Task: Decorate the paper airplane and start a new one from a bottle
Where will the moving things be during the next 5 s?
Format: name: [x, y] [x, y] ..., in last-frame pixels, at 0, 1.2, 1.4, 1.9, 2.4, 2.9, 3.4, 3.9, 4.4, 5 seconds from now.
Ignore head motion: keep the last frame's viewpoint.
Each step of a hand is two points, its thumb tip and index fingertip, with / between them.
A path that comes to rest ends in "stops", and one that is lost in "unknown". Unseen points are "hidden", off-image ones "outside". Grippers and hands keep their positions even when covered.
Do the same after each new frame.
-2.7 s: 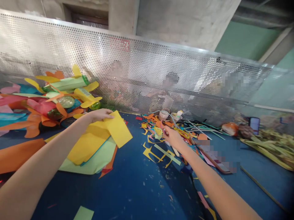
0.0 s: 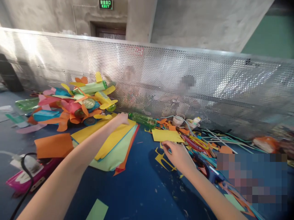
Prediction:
large yellow paper sheet: [110, 136] [107, 138] [109, 137] [122, 146] [147, 167] [166, 158] [164, 155] [163, 152] [164, 152] [162, 151]
left hand: [131, 121]/[130, 118] [125, 132]/[124, 124] [126, 127]/[125, 123] [145, 125]/[141, 127] [164, 150]/[160, 147] [149, 189]/[149, 180] [145, 163]/[142, 162] [144, 162]/[141, 161] [146, 163]/[154, 157] [169, 212]/[171, 181]
right hand: [165, 147]/[162, 147] [121, 172]/[116, 164] [123, 170]/[118, 159] [135, 160]/[124, 152] [172, 188]/[164, 184] [184, 187]/[180, 185] [180, 176]/[183, 172] [177, 175]/[183, 176] [177, 176]/[181, 179] [177, 176]/[181, 179]

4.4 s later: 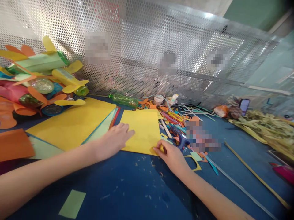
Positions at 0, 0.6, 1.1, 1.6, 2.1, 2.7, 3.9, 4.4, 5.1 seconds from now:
large yellow paper sheet: [139, 131] [138, 130] [138, 131] [138, 129] [138, 131] [139, 131] [139, 132] [139, 132] [155, 110]
left hand: [125, 144]/[134, 136] [145, 180]/[149, 154] unknown
right hand: [155, 148]/[159, 150] [155, 149]/[159, 150] [156, 148]/[158, 149] [151, 160]/[148, 156] [159, 159]/[156, 161] [163, 155]/[164, 163] [162, 157]/[157, 160] [155, 155]/[153, 142] [189, 134]/[186, 129]

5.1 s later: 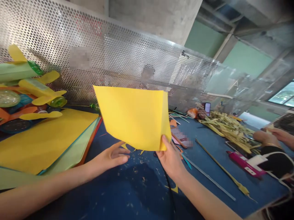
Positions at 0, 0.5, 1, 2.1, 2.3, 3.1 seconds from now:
large yellow paper sheet: [134, 117] [119, 129] [117, 125] [112, 130] stops
left hand: [127, 158]/[129, 143] [121, 147]/[120, 133] [116, 150]/[126, 137] [120, 147]/[120, 135] [119, 145]/[118, 134] [120, 146]/[118, 133]
right hand: [163, 136]/[161, 132] [151, 141]/[145, 136] [141, 133]/[142, 126] [139, 118]/[138, 117] [151, 120]/[152, 119] [156, 116]/[157, 114]

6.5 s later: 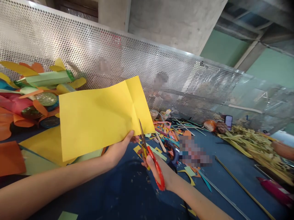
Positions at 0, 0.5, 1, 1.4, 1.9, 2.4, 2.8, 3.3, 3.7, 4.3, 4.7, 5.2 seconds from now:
large yellow paper sheet: [105, 119] [103, 119] [105, 120] [103, 120] [103, 120] [102, 121] [102, 121] [109, 122] [114, 121] [123, 122] [126, 122] [128, 122]
left hand: [133, 131]/[137, 138] [134, 131]/[137, 138] [133, 131]/[137, 138] [133, 132]/[137, 138] [133, 132]/[138, 139] [133, 132]/[139, 140] [134, 132]/[138, 139] [136, 137]/[140, 143] [138, 139]/[142, 147] [139, 142]/[143, 152] stops
right hand: [145, 154]/[142, 161] [144, 154]/[142, 161] [145, 155]/[143, 162] [144, 153]/[144, 161] [144, 154]/[145, 163] [144, 154]/[145, 163] [143, 154]/[147, 165] [147, 149]/[145, 167] [150, 149]/[145, 163] unknown

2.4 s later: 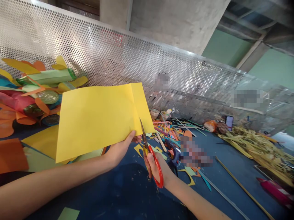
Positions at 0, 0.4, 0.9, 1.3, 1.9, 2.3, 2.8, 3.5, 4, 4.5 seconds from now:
large yellow paper sheet: [103, 120] [103, 120] [111, 121] [115, 120] [125, 121] [128, 121] [129, 121] [131, 129] [128, 130] [121, 125]
red and yellow scissors: [148, 151] [148, 151] [150, 151] [151, 150] [152, 151] [152, 151] [152, 151] [157, 150] [158, 155] hidden
left hand: [135, 131]/[140, 139] [135, 131]/[140, 138] [138, 136]/[141, 142] [139, 138]/[143, 146] [141, 141]/[144, 151] [142, 141]/[144, 150] [142, 141]/[144, 150] [148, 165]/[142, 177] [134, 102]/[135, 89] [122, 102]/[127, 99]
right hand: [145, 153]/[145, 161] [144, 152]/[148, 163] [148, 148]/[146, 165] [151, 148]/[146, 162] unknown

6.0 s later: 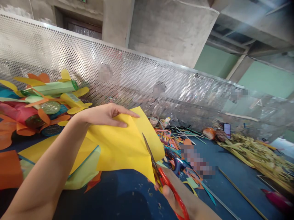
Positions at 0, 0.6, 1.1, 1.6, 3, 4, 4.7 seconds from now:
large yellow paper sheet: [126, 144] [125, 144] [125, 144] [126, 144] [131, 152] [129, 154] [133, 158]
left hand: [125, 127]/[137, 117] [126, 125]/[138, 116] [125, 126]/[137, 116] [126, 128]/[138, 115] [133, 138]/[148, 124] [135, 143]/[152, 124] [136, 147]/[155, 127]
right hand: [163, 187]/[149, 183] [164, 185]/[158, 187] [163, 184]/[159, 186] unknown

